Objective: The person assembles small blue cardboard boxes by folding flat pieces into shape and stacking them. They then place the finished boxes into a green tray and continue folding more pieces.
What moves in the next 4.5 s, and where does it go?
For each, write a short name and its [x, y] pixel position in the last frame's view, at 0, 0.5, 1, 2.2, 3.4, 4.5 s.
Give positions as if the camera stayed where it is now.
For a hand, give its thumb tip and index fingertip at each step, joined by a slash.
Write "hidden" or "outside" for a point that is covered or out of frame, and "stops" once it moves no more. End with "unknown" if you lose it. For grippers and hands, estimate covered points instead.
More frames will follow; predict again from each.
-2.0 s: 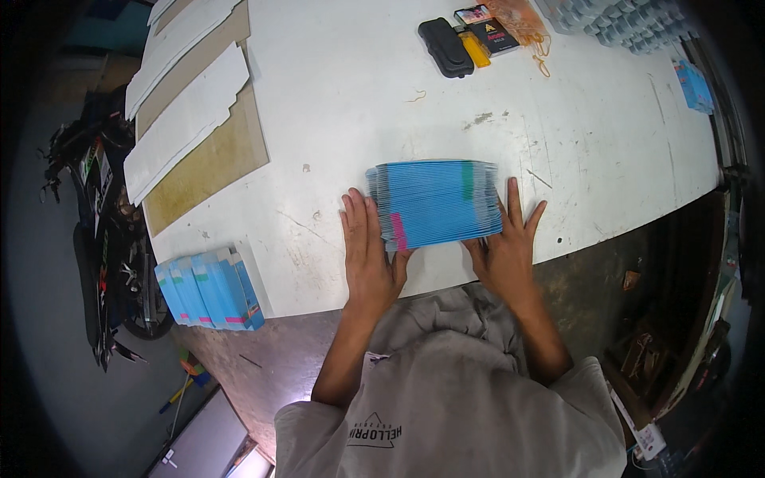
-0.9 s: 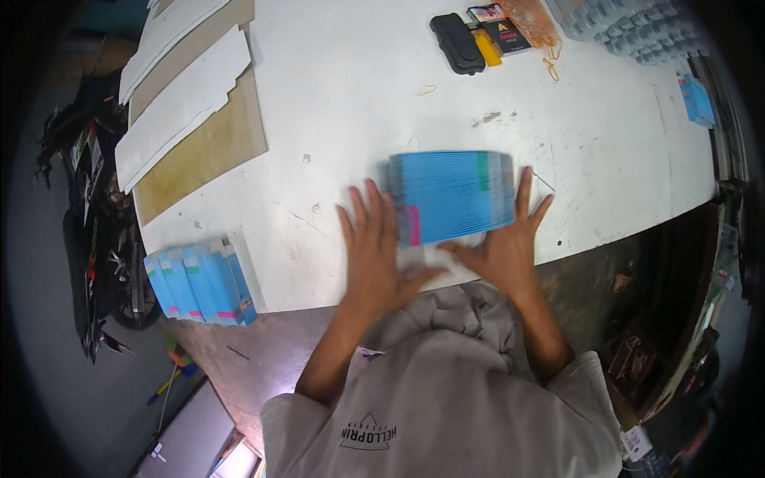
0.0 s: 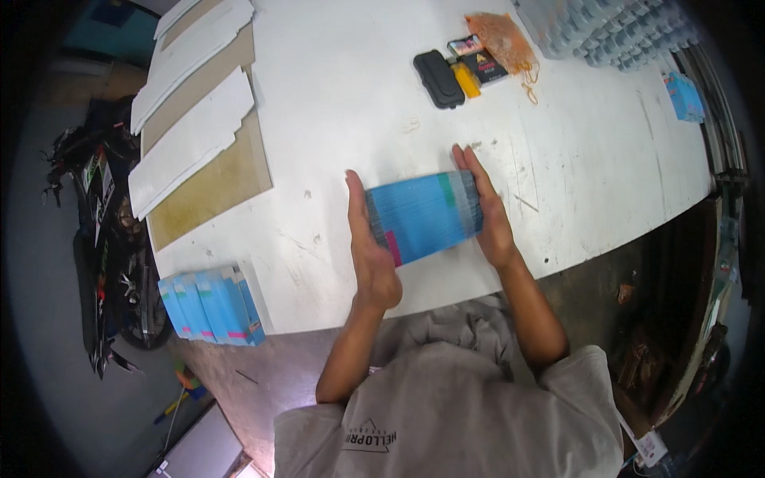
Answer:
stack of flat blue boxes: [424, 216] [430, 211] [429, 211] [431, 234] [410, 240] [402, 252]
left hand: [380, 243]/[349, 175] [445, 238]/[407, 180] [445, 236]/[408, 178] [403, 264]/[397, 189] [433, 279]/[361, 235] [418, 282]/[361, 249]
right hand: [497, 204]/[476, 151] [433, 249]/[433, 241] [418, 269]/[412, 256] [454, 259]/[456, 200] [437, 272]/[442, 270] [442, 284]/[439, 284]

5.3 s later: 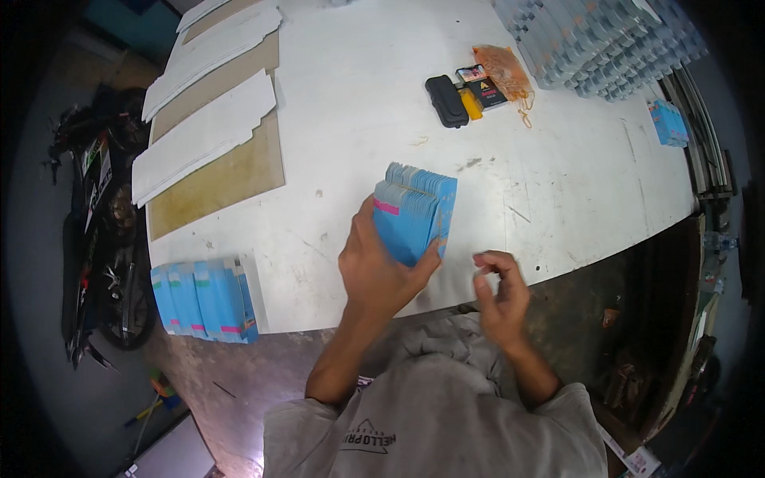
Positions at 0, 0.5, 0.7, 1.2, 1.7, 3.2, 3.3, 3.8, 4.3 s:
stack of flat blue boxes: [414, 215] [427, 241] [420, 240] [435, 242] [473, 251] [495, 228] [481, 226] [443, 250] [437, 242]
left hand: [434, 247]/[375, 199] [420, 254]/[385, 228] [415, 268]/[393, 246] [425, 274]/[441, 190] [487, 298]/[451, 221] [516, 243]/[479, 196] [496, 242]/[462, 201] [414, 286]/[422, 219] [445, 326]/[375, 251]
right hand: [468, 278]/[477, 253] [456, 252]/[465, 216] [446, 253]/[452, 212] [530, 228]/[510, 210] [514, 266]/[501, 218] [536, 225]/[502, 189] [535, 229]/[498, 188] [493, 284]/[453, 209] [450, 273]/[431, 237]

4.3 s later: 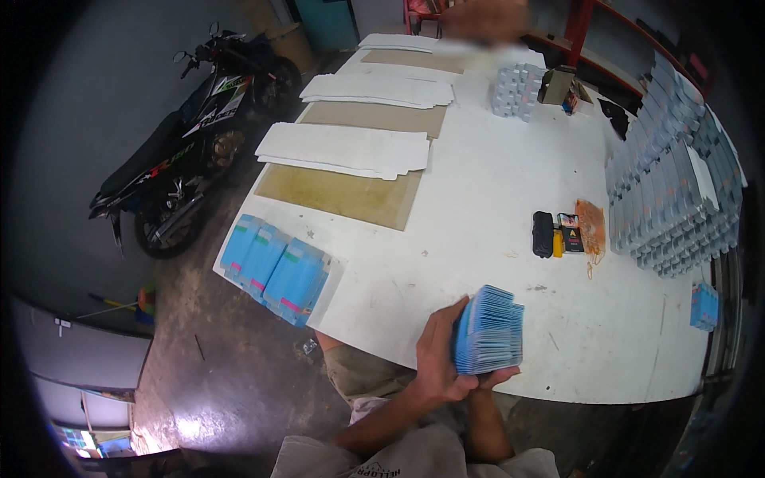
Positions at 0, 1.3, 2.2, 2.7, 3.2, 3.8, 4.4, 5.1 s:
stack of flat blue boxes: [489, 332] [371, 299] [333, 314] [371, 337] [359, 327] [432, 317] [426, 318] [431, 467]
bundle of flat blue boxes: [296, 281] [296, 281] [296, 281] [296, 281] [304, 285] [373, 304] [383, 305] [414, 456]
bundle of flat blue boxes: [263, 259] [263, 259] [263, 259] [272, 261] [279, 276] [336, 284] [341, 286] [346, 411]
bundle of flat blue boxes: [239, 245] [239, 245] [239, 245] [244, 244] [260, 261] [302, 264] [314, 267] [343, 433]
left hand: [489, 375]/[461, 309] [383, 318]/[341, 284] [355, 323]/[306, 296] [293, 281]/[275, 260] [274, 286]/[261, 268] [348, 315]/[294, 265] [352, 316]/[305, 254] [337, 431]/[358, 396]
right hand: [491, 356]/[485, 327] [466, 344]/[475, 329] [446, 348]/[458, 343] [419, 342]/[439, 346] [316, 316]/[378, 319] [357, 319]/[445, 313] [369, 322]/[441, 306] [424, 477]/[436, 448]

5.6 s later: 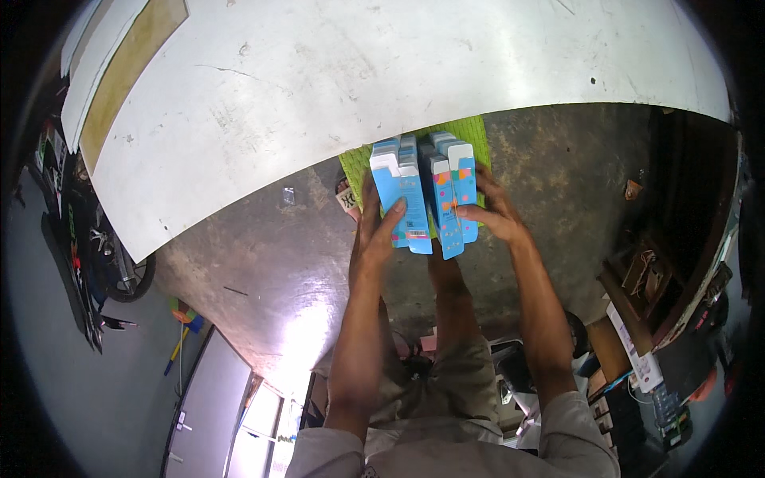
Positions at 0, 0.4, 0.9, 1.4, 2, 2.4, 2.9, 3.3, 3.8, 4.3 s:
stack of flat blue boxes: [461, 191] [469, 239] [473, 175] [474, 171] [474, 178] [479, 172] [474, 181] stops
bundle of flat blue boxes: [398, 198] [417, 243] [364, 194] [373, 206] [383, 213] [384, 209] [367, 203] stops
left hand: [407, 206]/[384, 174] [412, 250]/[390, 220] [358, 190]/[354, 181] [368, 203]/[354, 190] [392, 160]/[381, 148] [390, 159]/[378, 150] [514, 467]/[526, 446] outside unknown
right hand: [455, 216]/[457, 163] [467, 253]/[470, 200] [475, 179]/[480, 162] [469, 184]/[483, 155] [463, 192]/[484, 163] [465, 191]/[486, 164] [474, 187]/[497, 163] [534, 193]/[548, 164] outside [488, 6]/outside

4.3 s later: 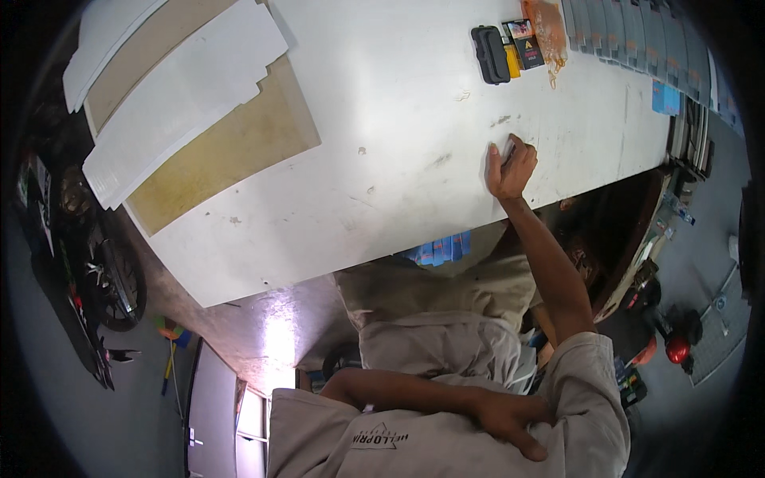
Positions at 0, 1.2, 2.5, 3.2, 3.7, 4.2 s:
yellowish board: [225, 146] [225, 146] [311, 201] [302, 232] [336, 189] [499, 154]
fanned row of white box blanks: [185, 102] [185, 102] [310, 161] [317, 210] [392, 176] [559, 184]
left hand: [540, 459]/[549, 444] [531, 337]/[536, 328] [351, 228]/[325, 220] [317, 269]/[316, 265] [324, 255]/[317, 249] [434, 179]/[423, 168]
right hand: [491, 147]/[512, 135] [489, 144]/[504, 135] [406, 280]/[399, 252] [436, 193]/[429, 191] [478, 217]/[466, 230] [500, 252]/[479, 259]

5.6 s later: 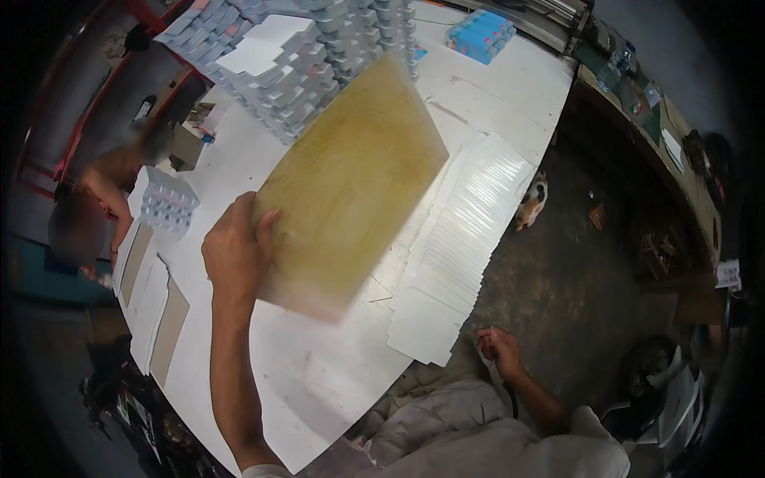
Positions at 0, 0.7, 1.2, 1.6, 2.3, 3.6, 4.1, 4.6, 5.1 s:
yellowish board: [347, 191] [353, 137] outside [168, 29] hidden hidden hidden hidden hidden
blue and white box blank: hidden hidden hidden hidden [421, 326] [349, 380] stops
blue and white box blank: hidden hidden hidden hidden hidden [420, 319] [363, 372] [362, 369] [360, 378]
blue and white box blank: hidden hidden hidden hidden hidden hidden [425, 325] [425, 325] [382, 351]
left hand: [270, 209]/[253, 198] [256, 275]/[237, 267] [334, 395]/[307, 380] [362, 394]/[351, 390] [346, 387]/[340, 385] [372, 395]/[361, 367] [370, 390]/[367, 361] [371, 386]/[367, 361] [378, 387]/[363, 359]
right hand: [493, 330]/[477, 334] [461, 314]/[458, 272] [326, 21]/[327, 18] [240, 91]/[241, 107] [422, 362]/[425, 357] [425, 341]/[416, 323] [399, 365]/[393, 350] [379, 380]/[375, 358] [392, 359]/[382, 341]

